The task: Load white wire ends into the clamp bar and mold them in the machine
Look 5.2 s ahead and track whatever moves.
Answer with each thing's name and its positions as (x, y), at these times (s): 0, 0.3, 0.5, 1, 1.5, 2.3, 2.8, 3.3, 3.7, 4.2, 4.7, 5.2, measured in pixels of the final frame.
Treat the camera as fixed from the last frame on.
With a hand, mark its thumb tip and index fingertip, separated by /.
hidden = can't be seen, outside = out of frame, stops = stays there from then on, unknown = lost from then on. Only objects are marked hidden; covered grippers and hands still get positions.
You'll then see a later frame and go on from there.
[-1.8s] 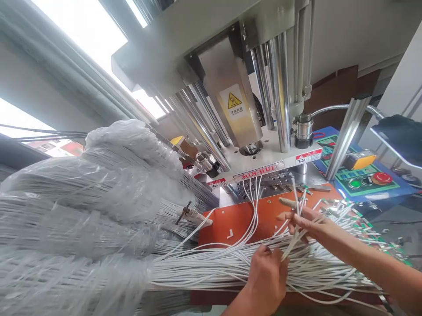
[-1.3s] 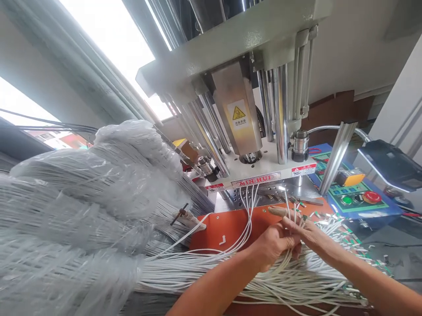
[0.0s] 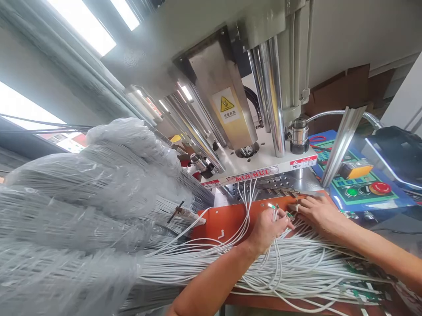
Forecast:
metal clamp bar: (291, 194) (291, 192) (285, 190) (287, 202) (293, 201) (293, 202) (297, 201) (298, 201) (296, 202) stops
left hand: (291, 218)/(289, 222) (285, 215)/(288, 221) (282, 211)/(287, 219) (289, 222)/(289, 226) (287, 222)/(289, 225) (284, 224)/(287, 225) (283, 226)/(292, 224) (283, 226)/(292, 224) (287, 223)/(289, 223) (273, 207)/(279, 211) (279, 215)/(283, 217) (280, 214)/(282, 215)
right hand: (301, 213)/(296, 212) (309, 206)/(308, 208) (306, 190)/(298, 190) (297, 216)/(299, 217) (299, 217)/(299, 217) (295, 220)/(294, 218) (294, 218)/(295, 217) (294, 218)/(296, 218) (294, 219)/(291, 217) (287, 221)/(286, 214) (288, 221)/(284, 210) (287, 220)/(287, 214)

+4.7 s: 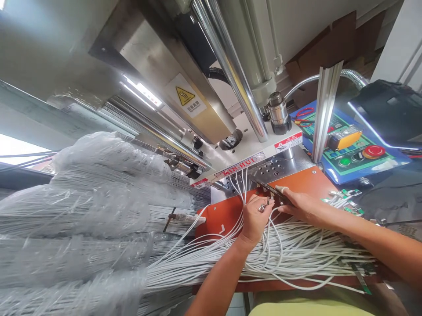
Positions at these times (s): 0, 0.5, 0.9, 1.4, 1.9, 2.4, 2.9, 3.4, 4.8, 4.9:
bunch of white wires: (266, 217) (266, 215) (261, 212) (259, 212) (263, 214) (264, 214) (265, 215) (263, 212) (260, 208) (260, 208)
left hand: (272, 203)/(275, 204) (273, 202)/(275, 202) (255, 192)/(259, 188) (251, 191)/(250, 188) (265, 197)/(267, 196) (265, 196)/(267, 195) (265, 196)/(268, 195) (265, 195)/(264, 190) (251, 189)/(252, 188) (254, 190)/(256, 192)

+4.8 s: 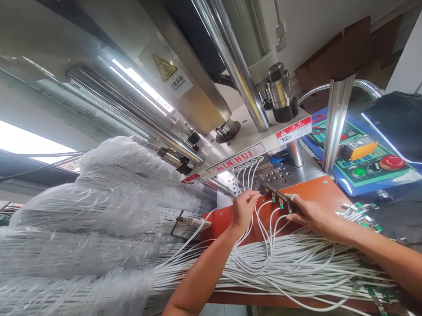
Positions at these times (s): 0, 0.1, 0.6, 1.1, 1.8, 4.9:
metal clamp bar: (285, 200) (284, 200) (284, 198) (284, 197) (284, 198) (293, 206)
left hand: (258, 195)/(259, 195) (261, 197)/(263, 199) (264, 197)/(269, 198) (264, 197)/(269, 200) (265, 197)/(269, 200) (252, 175)/(253, 179)

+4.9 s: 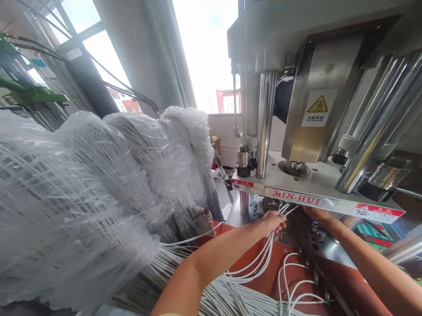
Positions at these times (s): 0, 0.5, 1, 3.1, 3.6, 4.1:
bunch of white wires: (277, 219) (274, 248) (213, 205) hidden hidden hidden
bunch of white wires: (292, 281) (292, 281) (292, 281) (275, 218) (276, 220) (281, 223)
left hand: (286, 218)/(285, 222) (281, 243)/(278, 249) (221, 189)/(217, 192) (274, 200)/(275, 194) (271, 199)/(274, 198) (286, 209)/(291, 204)

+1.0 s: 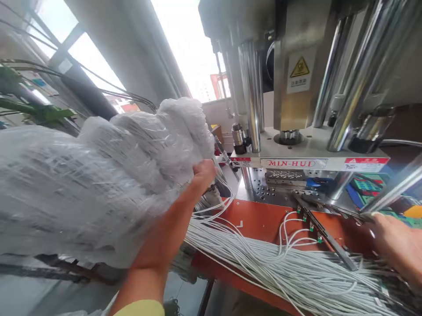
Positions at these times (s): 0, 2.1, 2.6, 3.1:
bunch of white wires: (294, 231) (275, 186) (276, 188) (280, 189)
left hand: (221, 166)/(218, 169) (274, 171)/(274, 167) (271, 171)/(274, 170) (284, 177)/(288, 172)

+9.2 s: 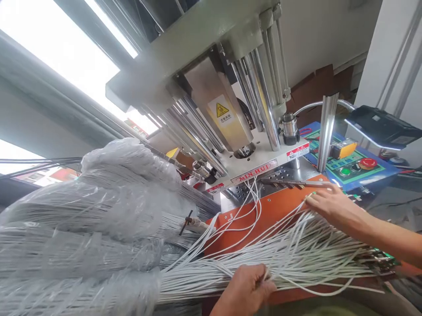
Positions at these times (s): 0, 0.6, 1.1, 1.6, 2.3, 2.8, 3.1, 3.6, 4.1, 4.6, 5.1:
metal clamp bar: (293, 183) (293, 183) (293, 183) (293, 183) (290, 185) (283, 190) stops
bunch of white wires: (295, 219) (303, 219) (305, 211) (284, 202) (274, 207) (279, 212) (280, 211) (280, 210) (270, 208) (270, 213) (271, 212)
left hand: (275, 286)/(272, 287) (310, 222)/(311, 226) (315, 211)/(309, 215) (295, 199)/(293, 202) (287, 196)/(286, 202) (294, 206)/(290, 208) (294, 207)/(289, 207) (293, 204)/(287, 205) (274, 195)/(275, 198) (285, 203)/(283, 207) (285, 200)/(283, 205)
right hand: (314, 201)/(312, 207) (330, 205)/(309, 188) (309, 212)/(294, 189) unknown

